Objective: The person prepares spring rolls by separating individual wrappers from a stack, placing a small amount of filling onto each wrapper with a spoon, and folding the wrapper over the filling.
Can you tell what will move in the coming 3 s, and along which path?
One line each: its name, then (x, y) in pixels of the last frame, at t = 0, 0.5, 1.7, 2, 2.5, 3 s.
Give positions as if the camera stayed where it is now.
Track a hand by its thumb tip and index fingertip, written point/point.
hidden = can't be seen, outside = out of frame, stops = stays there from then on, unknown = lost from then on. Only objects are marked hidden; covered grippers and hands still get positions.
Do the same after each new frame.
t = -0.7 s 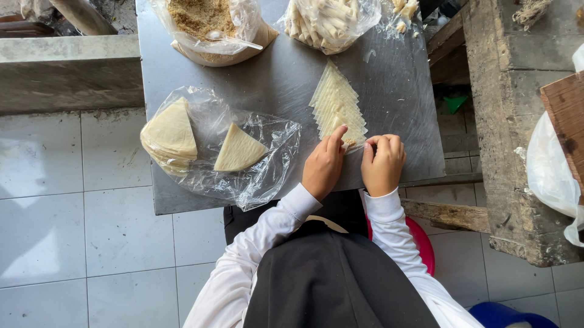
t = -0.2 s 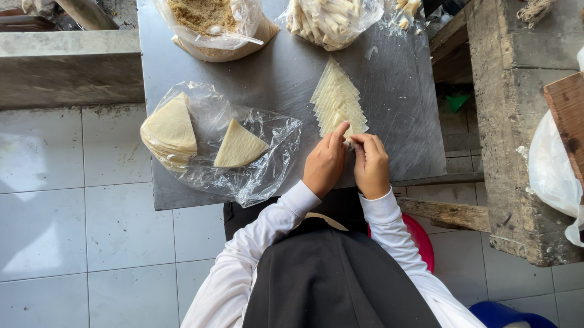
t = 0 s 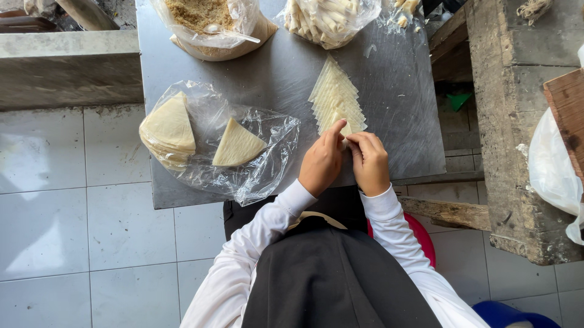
left hand: (341, 146)/(342, 120) (344, 150)/(353, 128) (340, 136)/(339, 113) (341, 136)/(344, 114) (340, 135)/(343, 119) (340, 133)/(339, 115)

